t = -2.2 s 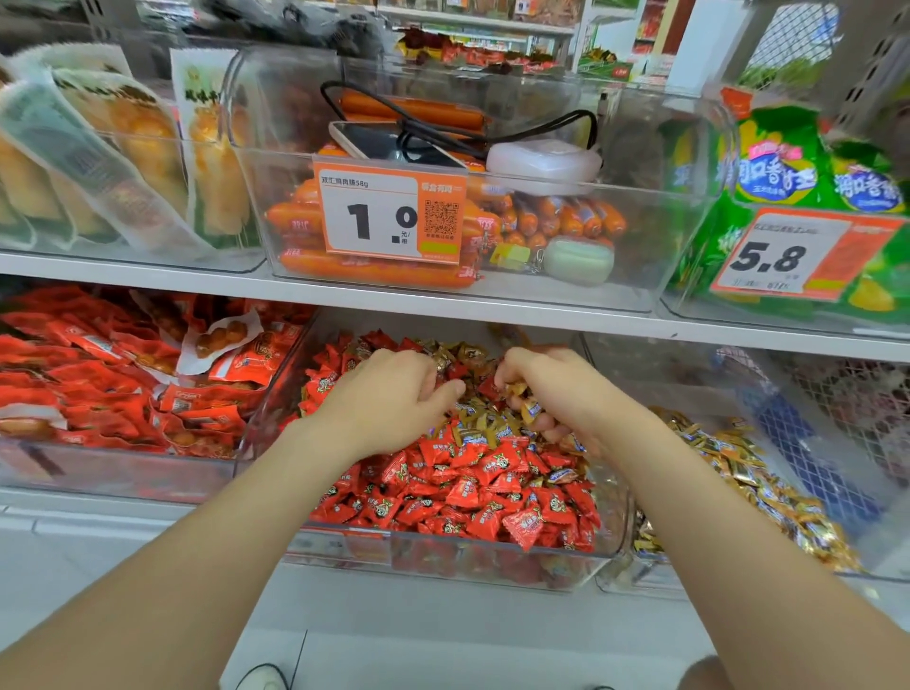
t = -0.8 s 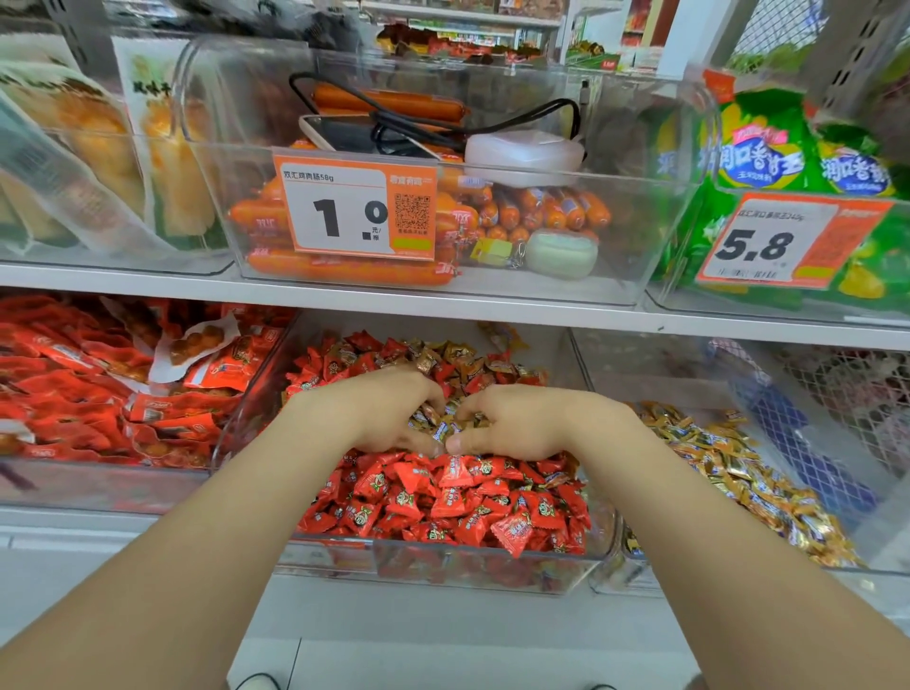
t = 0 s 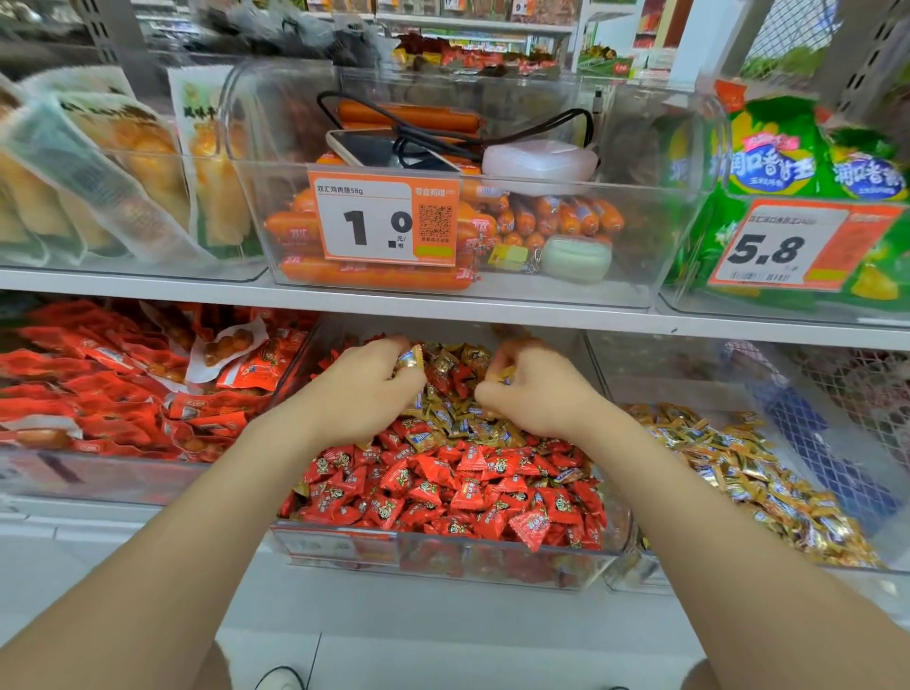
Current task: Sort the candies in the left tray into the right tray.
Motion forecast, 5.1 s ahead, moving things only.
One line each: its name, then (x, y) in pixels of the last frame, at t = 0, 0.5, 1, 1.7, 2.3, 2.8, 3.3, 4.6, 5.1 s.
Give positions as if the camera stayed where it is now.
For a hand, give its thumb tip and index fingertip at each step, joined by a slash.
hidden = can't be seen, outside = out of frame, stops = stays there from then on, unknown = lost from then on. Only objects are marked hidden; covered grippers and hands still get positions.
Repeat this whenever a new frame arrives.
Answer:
handful of gold-wrapped candies: (505, 376) (470, 413) (535, 371) (750, 437) hidden hidden hidden hidden hidden
handful of gold-wrapped candies: (409, 360) (415, 381) (436, 376) (734, 418) hidden hidden hidden hidden hidden
handful of gold-wrapped candies: hidden hidden hidden hidden hidden hidden (463, 421) (455, 370) (634, 447)
handful of gold-wrapped candies: hidden hidden hidden hidden hidden hidden (499, 418) (544, 381) (754, 451)
left hand: (412, 367)/(407, 375) (417, 393)/(412, 396) (444, 390)/(432, 397) (740, 426)/(720, 440) (573, 414)/(610, 433) (455, 514)/(457, 456) (445, 396)/(453, 408) (467, 362)/(458, 368) (669, 428)/(667, 450)
right hand: (480, 388)/(489, 380) (449, 430)/(475, 411) (501, 377)/(497, 389) (754, 438)/(744, 404) (715, 424)/(686, 414) (486, 467)/(484, 424) (520, 413)/(488, 395) (550, 387)/(561, 402) (733, 457)/(726, 433)

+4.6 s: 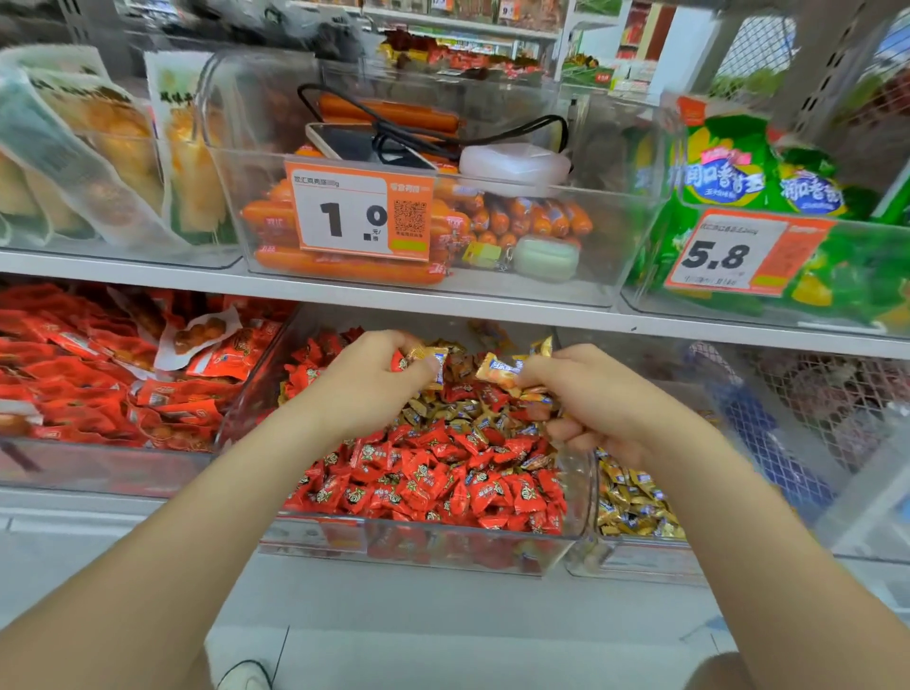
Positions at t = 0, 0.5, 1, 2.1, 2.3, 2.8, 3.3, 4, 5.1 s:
handful of gold-wrapped candies: (427, 363) (592, 437) (677, 446) hidden hidden hidden hidden hidden hidden
handful of gold-wrapped candies: (512, 374) (705, 445) (719, 451) hidden hidden hidden hidden hidden hidden
left hand: (439, 355)/(430, 361) (624, 420)/(622, 440) (690, 415)/(677, 429) (478, 506)/(449, 461) (442, 458)/(419, 422) (455, 517)/(447, 520) (400, 462)/(397, 439) (357, 440)/(384, 412) (380, 485)/(337, 432)
right hand: (517, 380)/(527, 395) (686, 450)/(681, 427) (694, 481)/(697, 420) (488, 500)/(442, 450) (459, 459)/(444, 398) (523, 498)/(520, 474) (447, 466)/(450, 408) (477, 434)/(441, 416) (402, 457)/(405, 375)

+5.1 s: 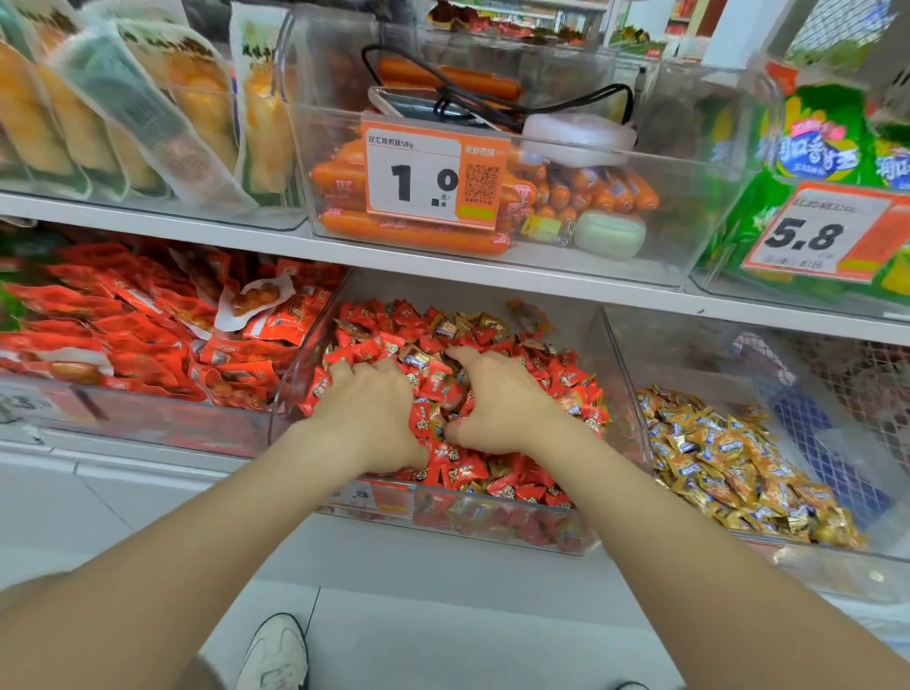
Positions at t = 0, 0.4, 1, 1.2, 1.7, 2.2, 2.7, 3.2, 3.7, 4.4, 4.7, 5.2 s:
handful of red and gold candies: (438, 387) (429, 379) (479, 414) (482, 409) hidden hidden hidden hidden hidden hidden hidden hidden
handful of gold-wrapped candies: hidden hidden hidden hidden (462, 410) (478, 414) (454, 374) (417, 392) (440, 412) (460, 409) (461, 421) (463, 416)
handful of gold-wrapped candies: hidden hidden hidden hidden (500, 397) (561, 381) (516, 386) (496, 407) (501, 396) (538, 397) (527, 414) (514, 411)
left hand: (427, 454)/(385, 400) (441, 453)/(400, 353) (454, 474)/(457, 366) (474, 440)/(469, 368) (480, 440)/(470, 401) (494, 435)/(487, 412) (435, 361)/(451, 385) (455, 402)/(424, 419) (432, 421)/(426, 430) (482, 420)/(486, 425) (468, 444)/(497, 413) (468, 441)/(473, 420)
right hand: (447, 429)/(452, 349) (447, 434)/(437, 349) (520, 444)/(483, 381) (498, 433)/(485, 375) (489, 396)/(474, 390) (545, 356)/(519, 370) (553, 382)/(513, 383) (462, 459)/(479, 391) (492, 412)/(533, 416) (524, 387)/(496, 396) (533, 414)/(491, 403) (496, 423)/(492, 412)

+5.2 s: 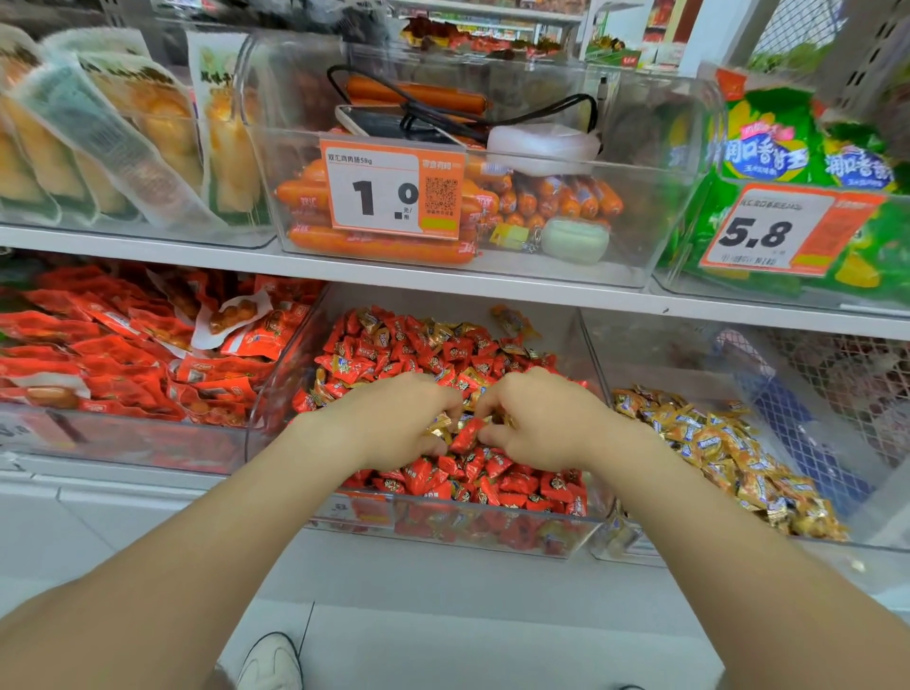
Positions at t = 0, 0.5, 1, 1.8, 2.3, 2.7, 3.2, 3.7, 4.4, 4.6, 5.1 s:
handful of gold-wrapped candies: (442, 424) (428, 362) (430, 370) (435, 397) (414, 353) (422, 364) (644, 431) hidden hidden hidden hidden
handful of gold-wrapped candies: (492, 417) (528, 402) (527, 368) (509, 382) (462, 410) (510, 359) (736, 405) hidden hidden hidden hidden
left hand: (448, 448)/(452, 427) (450, 373)/(432, 375) (444, 377)/(446, 396) (427, 403)/(418, 394) (416, 355)/(419, 371) (440, 365)/(445, 381) (669, 432)/(667, 444) (781, 452)/(760, 441) (463, 408)/(449, 406) (453, 420)/(432, 405) (456, 442)/(471, 404)
right hand: (475, 429)/(471, 419) (512, 383)/(524, 411) (505, 364)/(509, 388) (498, 379)/(495, 392) (460, 417)/(487, 408) (508, 357)/(504, 378) (741, 404)/(732, 415) (809, 411)/(772, 404) (489, 412)/(470, 409) (508, 437)/(483, 408) (533, 366)/(509, 387)

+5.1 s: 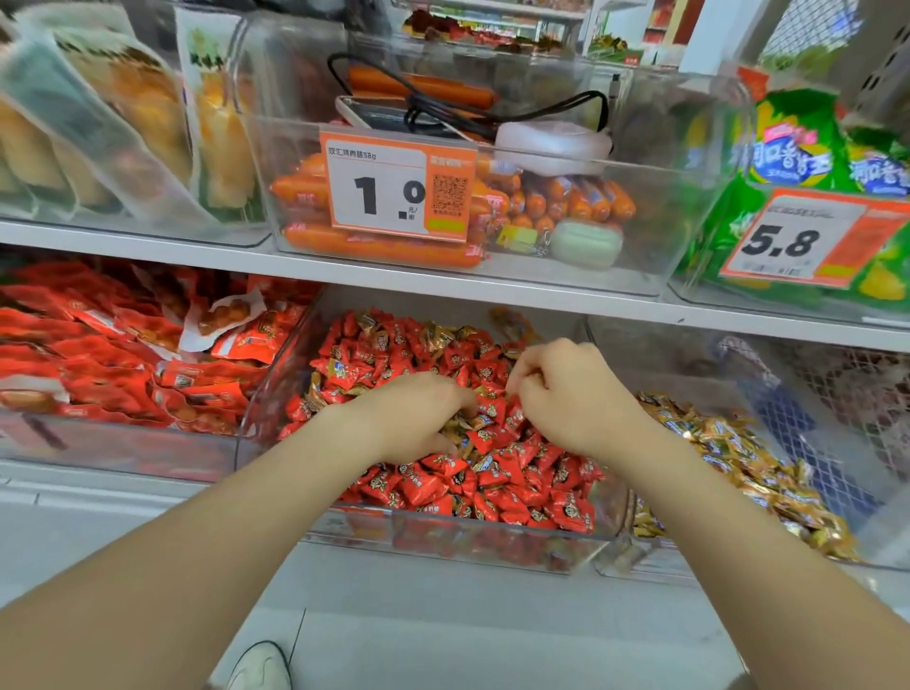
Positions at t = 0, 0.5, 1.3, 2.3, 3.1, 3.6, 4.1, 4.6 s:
handful of gold-wrapped candies: (458, 424) (433, 382) (414, 413) (399, 404) (427, 352) (426, 386) (434, 388) (430, 393)
handful of gold-wrapped candies: hidden hidden (463, 441) (500, 396) (487, 380) (466, 384) (506, 351) (478, 385)
left hand: (456, 451)/(472, 411) (446, 379)/(442, 387) (428, 433)/(424, 437) (420, 383)/(409, 391) (451, 352)/(430, 378) (434, 408)/(430, 388) (454, 400)/(438, 379) (433, 397)/(403, 401)
right hand: (540, 375)/(514, 396) (505, 417)/(480, 446) (461, 457)/(442, 429) (478, 375)/(495, 394) (464, 387)/(466, 381) (468, 385)/(487, 394) (482, 355)/(498, 372) (456, 391)/(453, 383)

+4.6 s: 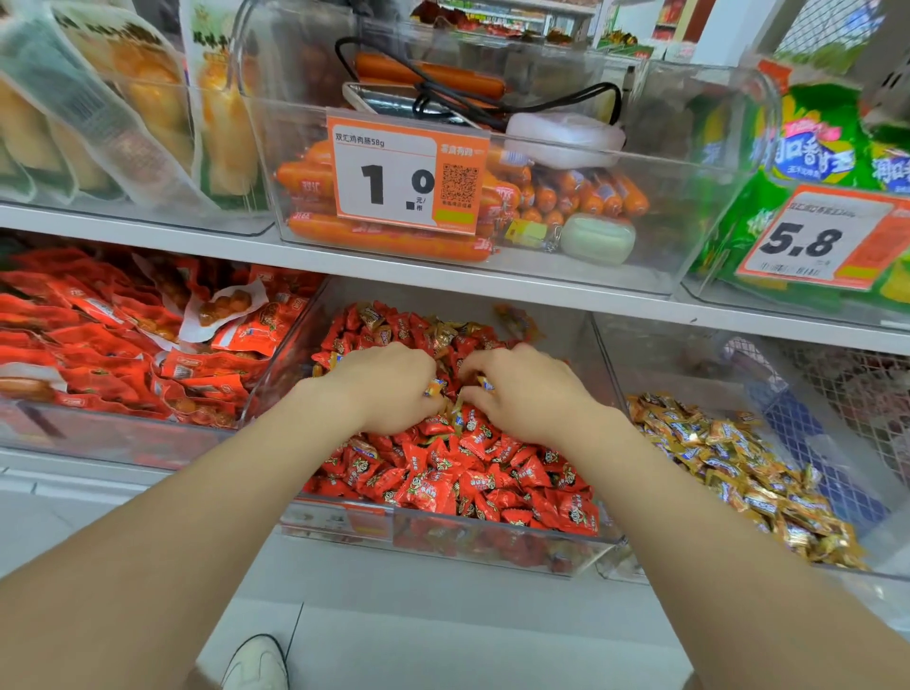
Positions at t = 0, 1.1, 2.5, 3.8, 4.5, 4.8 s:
handful of gold-wrapped candies: (434, 390) (738, 458) hidden hidden hidden hidden
handful of gold-wrapped candies: (482, 383) (743, 447) hidden hidden hidden hidden
handful of gold-wrapped candies: hidden hidden hidden (469, 394) (538, 397) (521, 395)
left hand: (437, 394)/(406, 396) (782, 465)/(733, 503) (417, 334)/(411, 322) (442, 429)/(435, 392) (425, 363)/(435, 378) (451, 439)/(479, 380)
right hand: (459, 388)/(457, 380) (731, 474)/(723, 447) (432, 347)/(434, 327) (448, 413)/(443, 393) (530, 381)/(503, 388) (501, 360)/(492, 370)

